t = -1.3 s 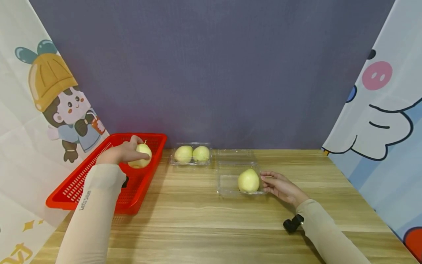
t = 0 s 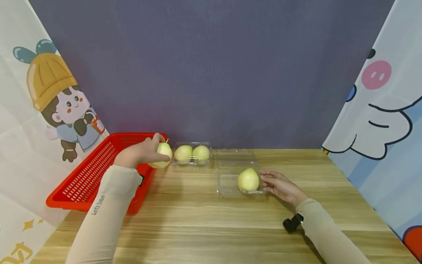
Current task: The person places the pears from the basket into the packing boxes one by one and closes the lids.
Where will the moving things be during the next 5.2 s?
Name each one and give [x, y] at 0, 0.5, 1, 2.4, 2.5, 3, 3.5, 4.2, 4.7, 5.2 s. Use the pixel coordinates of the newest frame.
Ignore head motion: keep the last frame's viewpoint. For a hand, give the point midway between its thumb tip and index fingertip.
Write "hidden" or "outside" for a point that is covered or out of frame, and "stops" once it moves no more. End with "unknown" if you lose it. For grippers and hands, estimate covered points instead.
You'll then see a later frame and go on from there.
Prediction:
yellow pear: [160, 155] [177, 158] [190, 161] [229, 170] [231, 170] [231, 174] [230, 177] [230, 179] stops
left hand: [167, 152] [183, 156] [196, 160] [236, 168] [237, 168] [239, 174] [238, 176] [239, 178] [235, 173] [223, 169]

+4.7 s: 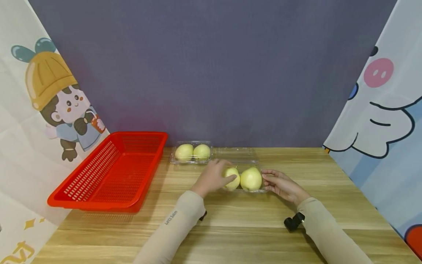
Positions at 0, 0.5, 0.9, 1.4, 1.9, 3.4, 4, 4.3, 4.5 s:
left hand: [236, 172] [224, 168] [220, 168] [219, 173] stops
right hand: [265, 176] [265, 176] [265, 176] [265, 176] [265, 175] [260, 161] [261, 158] stops

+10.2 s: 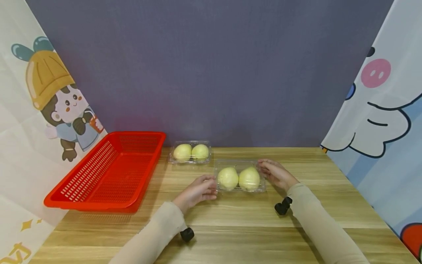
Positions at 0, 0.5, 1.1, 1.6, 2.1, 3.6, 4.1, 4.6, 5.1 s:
right hand: [261, 164] [261, 164] [264, 164] [264, 171] [265, 178] [267, 192] stops

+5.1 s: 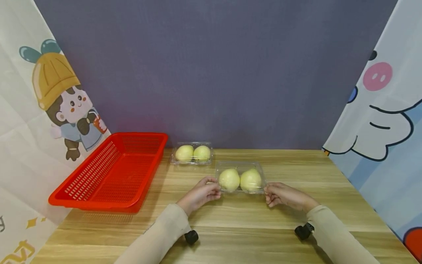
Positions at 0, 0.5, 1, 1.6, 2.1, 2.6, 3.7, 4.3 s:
left hand: [220, 185] [220, 185] [221, 185] [220, 187] [219, 181] [226, 178] [233, 181] [233, 182]
right hand: [268, 195] [268, 196] [268, 196] [268, 195] [268, 196] [268, 195] [268, 192] [268, 179]

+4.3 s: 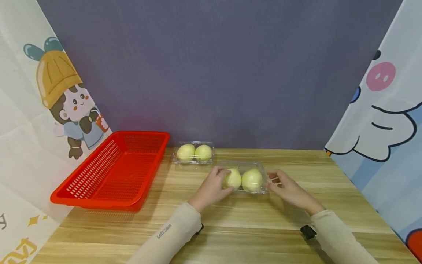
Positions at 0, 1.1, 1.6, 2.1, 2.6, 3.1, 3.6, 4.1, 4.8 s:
yellow pear: [231, 179] [231, 179] [231, 177] [230, 170] [230, 166] [230, 163] [230, 160] [229, 157] [229, 156]
yellow pear: [253, 180] [253, 180] [251, 178] [250, 172] [249, 168] [248, 165] [247, 161] [247, 158] [247, 157]
clear plastic clamshell box: [242, 179] [242, 178] [241, 177] [240, 170] [239, 166] [239, 163] [239, 159] [238, 156] [237, 156]
left hand: [234, 181] [235, 181] [234, 178] [233, 171] [232, 168] [232, 165] [232, 160] [231, 158] [231, 157]
right hand: [269, 179] [259, 184] [258, 182] [256, 175] [255, 170] [255, 167] [254, 162] [253, 159] [253, 158]

